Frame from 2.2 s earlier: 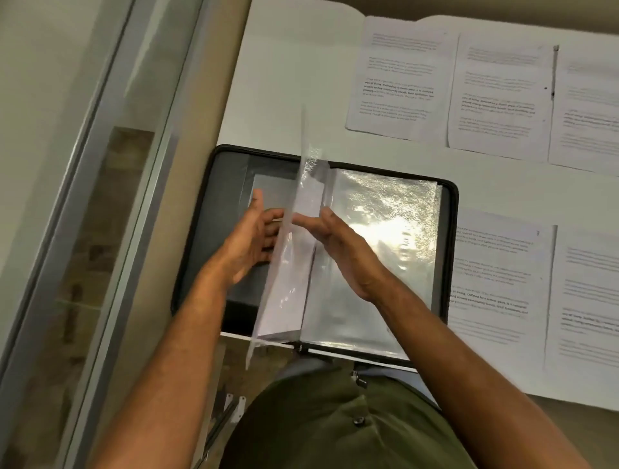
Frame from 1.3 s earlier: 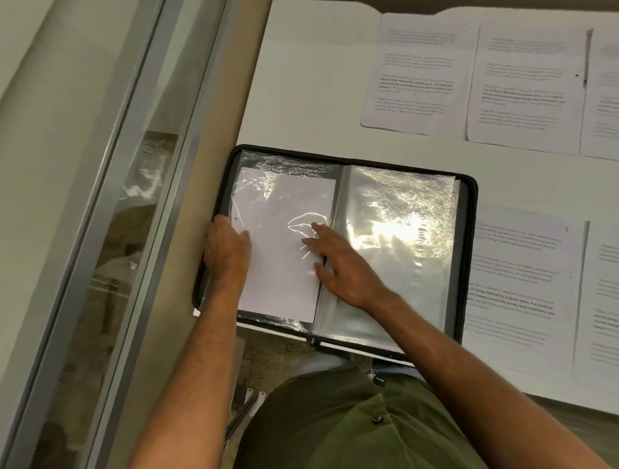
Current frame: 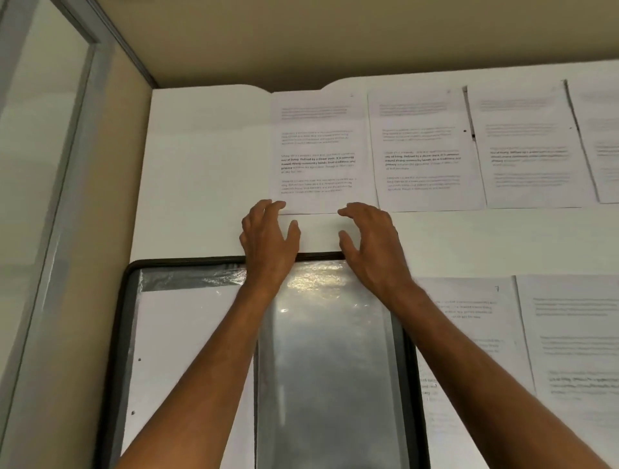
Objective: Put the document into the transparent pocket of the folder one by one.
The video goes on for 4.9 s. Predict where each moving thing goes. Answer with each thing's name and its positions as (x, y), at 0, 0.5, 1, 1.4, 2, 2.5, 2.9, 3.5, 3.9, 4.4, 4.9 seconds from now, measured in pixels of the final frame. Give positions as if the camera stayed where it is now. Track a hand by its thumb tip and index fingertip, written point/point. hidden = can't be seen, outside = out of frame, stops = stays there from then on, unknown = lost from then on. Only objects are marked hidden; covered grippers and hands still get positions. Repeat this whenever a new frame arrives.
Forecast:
printed sheet numbered 2: (321, 152) (321, 148) (321, 147) (318, 144) (317, 169) (373, 249) (436, 232) (443, 214) (440, 186) (431, 164) (389, 166)
left hand: (292, 221)/(281, 203) (299, 187)/(278, 168) (288, 166)/(268, 162) (293, 167)/(295, 167) (278, 212)/(284, 203) (299, 278)/(301, 288) (303, 306)/(297, 279) (293, 306)/(301, 303) (318, 284)/(318, 258) (317, 275)/(316, 286) (322, 269)/(321, 275)
right hand: (343, 231)/(343, 209) (317, 202)/(336, 171) (316, 202)/(336, 172) (342, 173)/(346, 160) (386, 196)/(390, 191) (386, 278)/(391, 262) (429, 268)/(441, 261) (428, 249)/(437, 245) (413, 229)/(421, 220) (398, 214)/(412, 205) (372, 219)/(381, 206)

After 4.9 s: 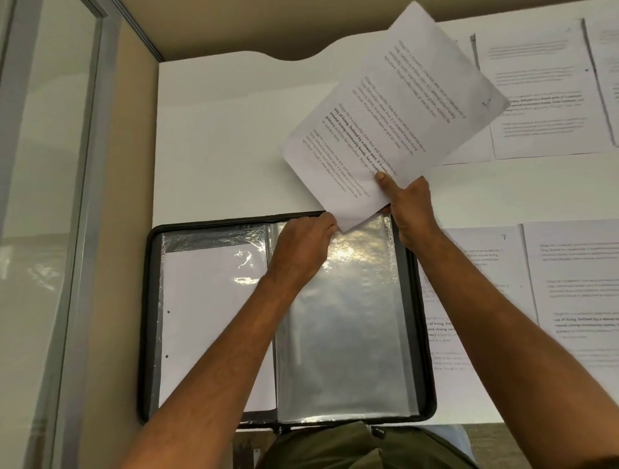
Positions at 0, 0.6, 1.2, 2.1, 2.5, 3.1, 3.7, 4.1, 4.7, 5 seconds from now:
printed sheet numbered 2: (394, 121) (368, 140) (349, 152) (345, 158) (336, 166) (323, 191) (328, 215) (330, 234) (332, 255) (332, 271)
left hand: (331, 225)/(329, 231) (326, 219)/(327, 226) (297, 222)/(298, 228) (276, 203)/(278, 208) (280, 198)/(283, 202) (279, 198)/(275, 211) (280, 202)/(276, 212) (281, 205)/(276, 213) (281, 207)/(283, 210) (287, 200)/(281, 206)
right hand: (377, 174)/(387, 161) (368, 184)/(370, 174) (361, 186)/(358, 179) (362, 188)/(358, 178) (358, 195)/(352, 182) (352, 189)/(346, 188) (350, 193)/(346, 193) (348, 188)/(346, 189) (347, 186)/(351, 189) (350, 203)/(349, 204)

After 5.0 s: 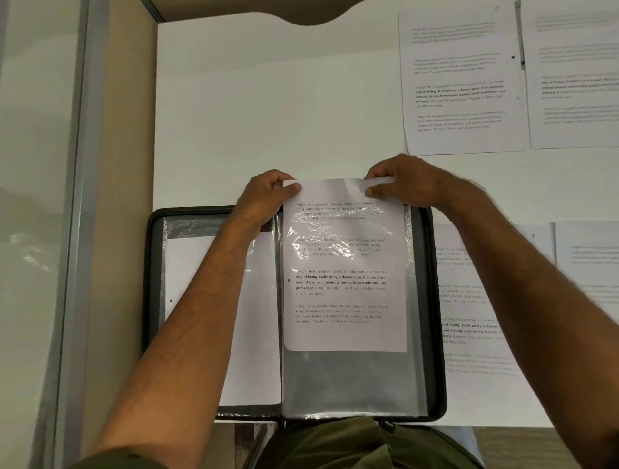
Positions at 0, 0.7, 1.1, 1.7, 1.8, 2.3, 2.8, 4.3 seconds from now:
printed sheet numbered 2: (344, 265) (345, 294) (343, 316) (343, 325) (344, 325) (345, 328) (309, 330) (205, 298)
clear plastic pocket: (348, 309) (348, 309) (347, 311) (346, 312) (346, 310) (348, 309) (313, 320) (207, 291)
left hand: (298, 187)/(292, 193) (306, 203)/(306, 206) (313, 223)/(305, 217) (311, 219)/(303, 216) (310, 218)/(303, 217) (299, 299)/(288, 268) (258, 306)/(268, 297) (325, 301)/(319, 275)
right hand: (368, 192)/(367, 194) (355, 209)/(352, 211) (351, 229)/(346, 232) (342, 216)/(356, 235) (343, 218)/(363, 235) (380, 288)/(395, 261) (324, 293)/(299, 291) (374, 259)/(365, 242)

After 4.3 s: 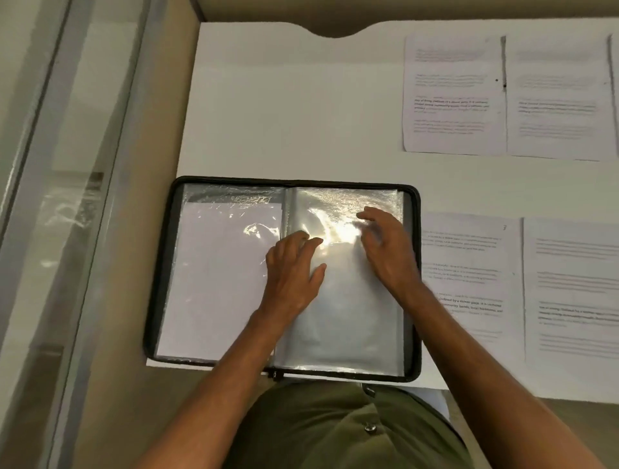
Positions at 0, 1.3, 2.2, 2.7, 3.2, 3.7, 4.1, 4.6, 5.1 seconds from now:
printed sheet numbered 3: (455, 95) (455, 95) (454, 94) (429, 118) (406, 175) (407, 166) (452, 149) (453, 134) (445, 105)
left hand: (323, 263)/(320, 241) (411, 131)/(412, 129) (405, 141)/(405, 143) (392, 146)/(400, 144) (353, 211)/(356, 210) (325, 228)/(326, 231) (341, 219)/(331, 188) (332, 214)/(334, 212) (350, 207)/(347, 184)
right hand: (369, 229)/(363, 214) (443, 140)/(462, 123) (444, 142)/(467, 122) (462, 150)/(482, 138) (427, 198)/(425, 199) (420, 206)/(423, 202) (442, 181)/(451, 175) (433, 169)/(443, 165) (426, 142)/(435, 140)

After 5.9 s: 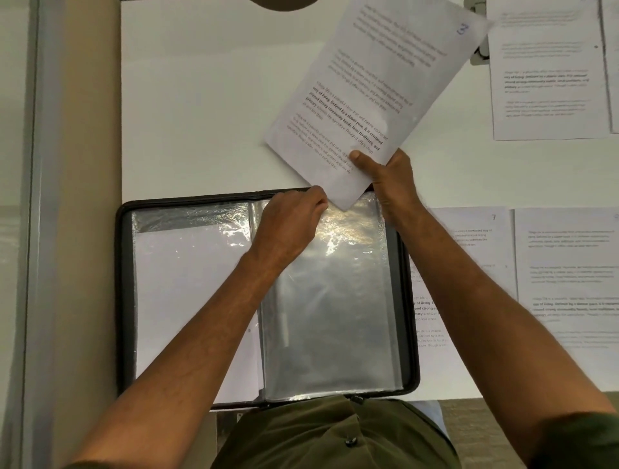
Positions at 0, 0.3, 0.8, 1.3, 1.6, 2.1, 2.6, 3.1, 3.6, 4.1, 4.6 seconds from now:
printed sheet numbered 3: (377, 89) (367, 100) (340, 117) (342, 123) (341, 123) (328, 122) (378, 66) (351, 88) (333, 108) (330, 113) (325, 117)
left hand: (322, 202)/(318, 205) (321, 197)/(317, 202) (317, 200)/(319, 204) (305, 200)/(307, 203) (308, 201)/(308, 204) (310, 204)/(310, 208) (319, 209)/(317, 214) (319, 200)/(314, 204) (317, 197)/(310, 203) (244, 199)/(257, 203) (261, 172)/(258, 157)
right hand: (352, 158)/(362, 141) (350, 165)/(354, 150) (349, 180)/(345, 160) (348, 180)/(341, 159) (348, 175)/(342, 157) (345, 173)/(343, 160) (367, 134)/(376, 118) (348, 159)/(354, 144) (349, 173)/(345, 155) (349, 178)/(343, 161) (350, 176)/(340, 156)

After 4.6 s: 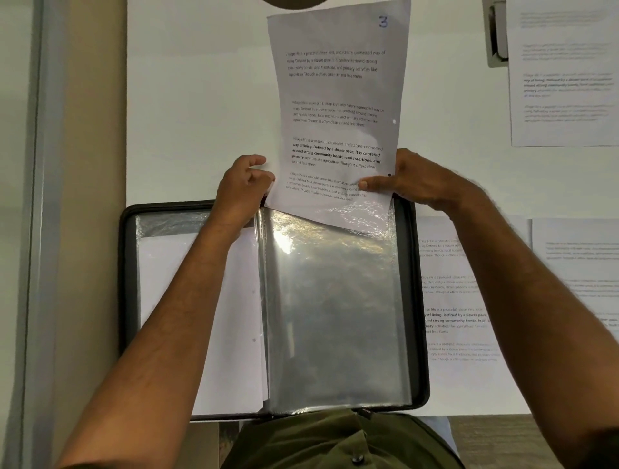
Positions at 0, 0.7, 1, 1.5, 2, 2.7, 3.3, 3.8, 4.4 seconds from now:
printed sheet numbered 3: (337, 121) (333, 123) (334, 136) (325, 155) (324, 175) (325, 197) (327, 232) (326, 259) (325, 289)
left hand: (269, 177)/(265, 161) (275, 196)/(266, 205) (274, 176)/(277, 178) (277, 179)/(279, 181) (275, 182)/(279, 184) (281, 180)/(284, 177) (281, 177)/(276, 183) (278, 186)/(280, 183) (298, 210)/(294, 210)
right hand: (361, 182)/(351, 162) (361, 185)/(352, 166) (357, 197)/(346, 168) (355, 182)/(349, 176) (352, 178)/(345, 169) (352, 181)/(348, 177) (349, 187)/(353, 185) (343, 177)/(339, 178) (332, 207)/(335, 207)

